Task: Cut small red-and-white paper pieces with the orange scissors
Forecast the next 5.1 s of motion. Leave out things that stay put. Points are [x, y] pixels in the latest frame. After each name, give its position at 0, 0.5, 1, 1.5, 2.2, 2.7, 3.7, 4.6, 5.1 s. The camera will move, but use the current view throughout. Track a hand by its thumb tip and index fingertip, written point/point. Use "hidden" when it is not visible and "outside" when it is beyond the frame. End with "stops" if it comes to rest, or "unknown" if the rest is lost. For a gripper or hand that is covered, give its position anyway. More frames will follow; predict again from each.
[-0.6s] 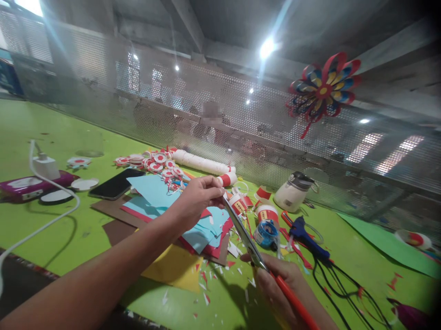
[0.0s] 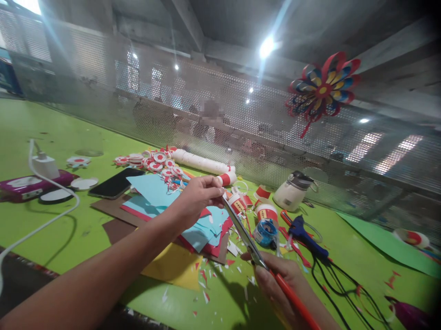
orange-handled scissors: [265, 267] [266, 267] [261, 267] [265, 250] [261, 251] [254, 256] [263, 249] [258, 248] [258, 249]
left hand: [228, 191]/[221, 194] [228, 192]/[222, 194] [224, 187]/[219, 189] [225, 185]/[222, 189] [233, 194]/[226, 195] [228, 195]/[224, 195] [213, 219]/[209, 218] [206, 203]/[204, 199] [204, 208]/[201, 199]
right hand: [255, 267]/[245, 269] [253, 266]/[244, 266] [248, 267]/[241, 271] [253, 250]/[247, 247] [249, 249]/[248, 240] [245, 252]/[246, 241] [254, 247]/[252, 237] [251, 251]/[249, 241] [250, 251]/[248, 242]

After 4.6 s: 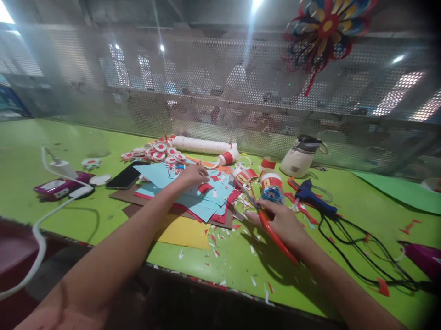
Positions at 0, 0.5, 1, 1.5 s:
left hand: [209, 181]/[207, 178] [208, 186]/[205, 178] [206, 192]/[203, 189] [203, 189]/[204, 188]

